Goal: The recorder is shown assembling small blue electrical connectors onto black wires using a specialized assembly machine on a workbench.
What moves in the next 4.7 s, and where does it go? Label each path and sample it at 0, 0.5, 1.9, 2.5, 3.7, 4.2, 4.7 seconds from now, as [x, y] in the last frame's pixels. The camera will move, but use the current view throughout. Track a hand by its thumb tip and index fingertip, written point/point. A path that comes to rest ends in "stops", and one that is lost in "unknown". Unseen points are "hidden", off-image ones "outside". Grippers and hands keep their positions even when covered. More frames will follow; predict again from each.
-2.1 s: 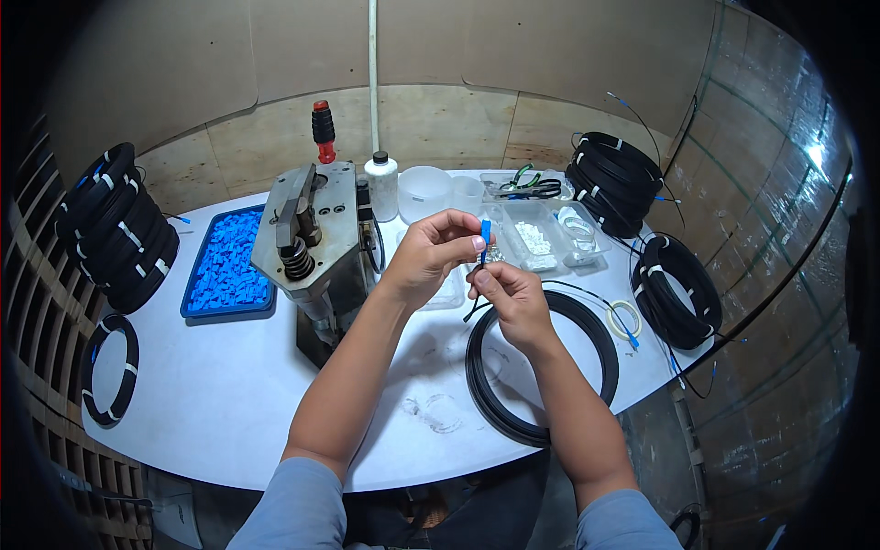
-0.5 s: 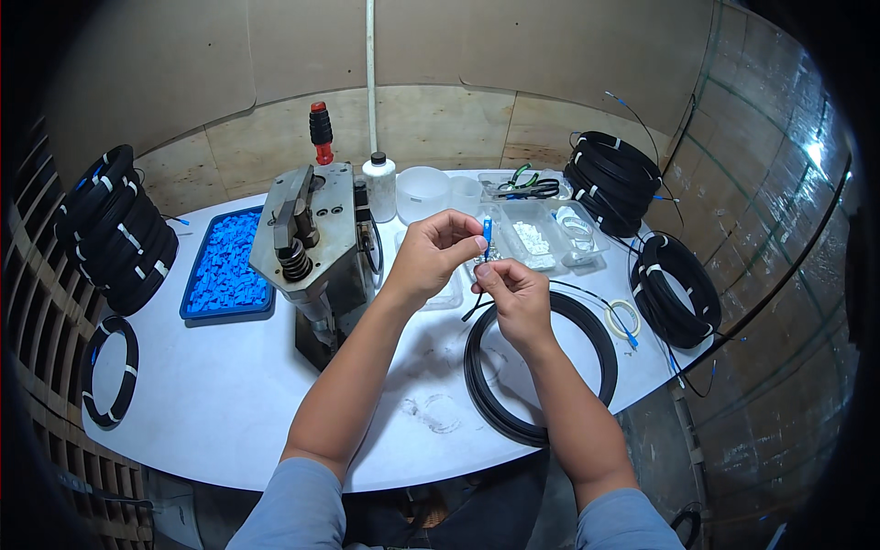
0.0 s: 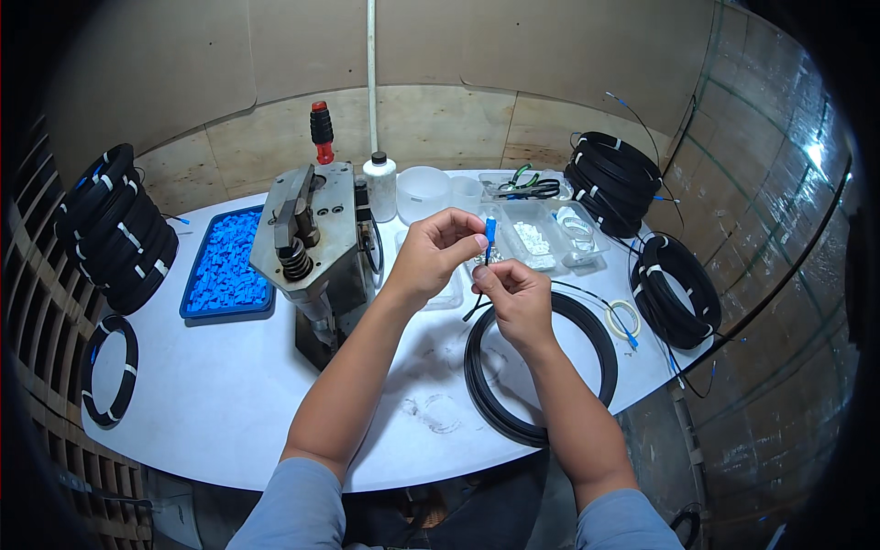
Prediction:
left hand: [483, 241]/[482, 231] [480, 238]/[480, 227] [432, 287]/[437, 277] [443, 263]/[444, 258] [466, 223]/[474, 213] [468, 228]/[474, 217] [486, 248]/[489, 211]

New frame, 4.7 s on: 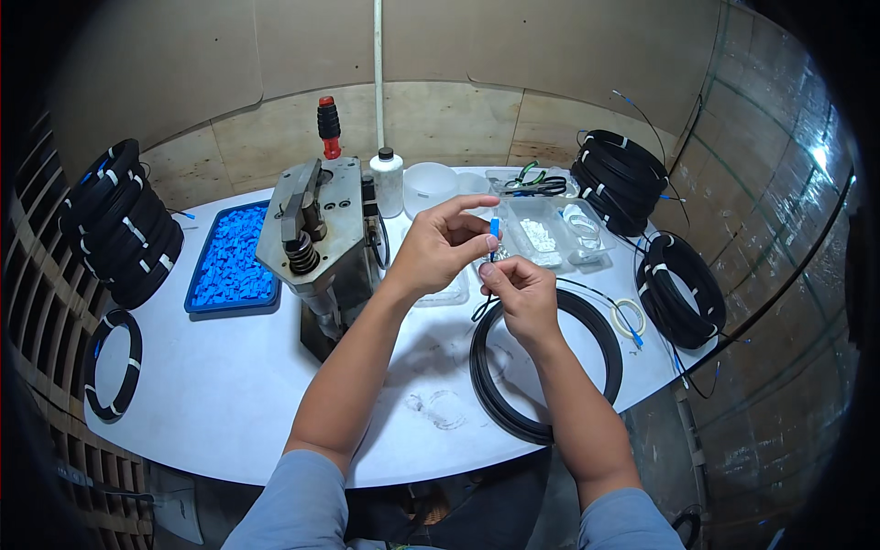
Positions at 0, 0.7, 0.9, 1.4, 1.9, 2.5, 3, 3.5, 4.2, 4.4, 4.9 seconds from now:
left hand: [493, 243]/[496, 206] [493, 250]/[492, 215] [492, 250]/[492, 216] [489, 235]/[493, 211] [491, 237]/[493, 212] [490, 241]/[491, 211] [487, 238]/[490, 208] [487, 237]/[489, 204] [486, 234]/[491, 209] [487, 235]/[498, 227] [487, 237]/[499, 231]

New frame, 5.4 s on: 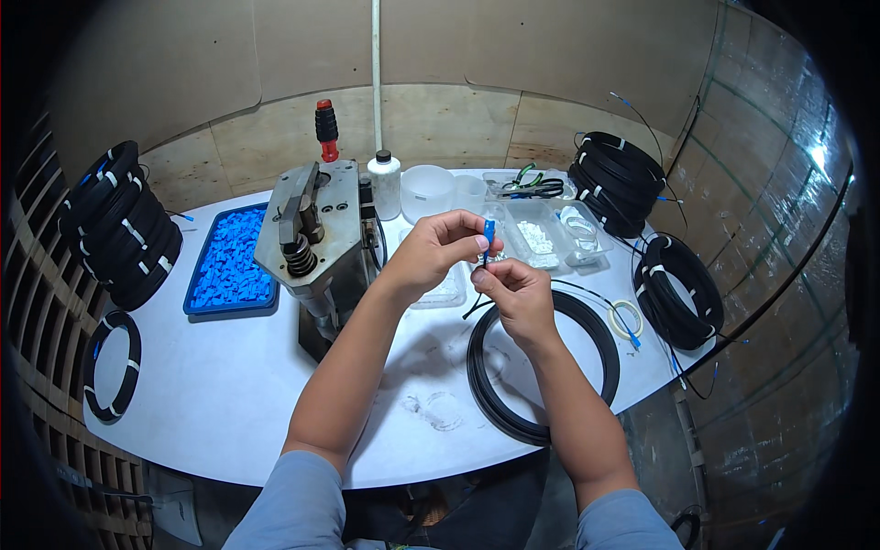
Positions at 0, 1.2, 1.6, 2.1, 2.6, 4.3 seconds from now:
left hand: [486, 243]/[493, 235] [485, 242]/[483, 234] [485, 242]/[483, 232] [480, 235]/[477, 223] stops

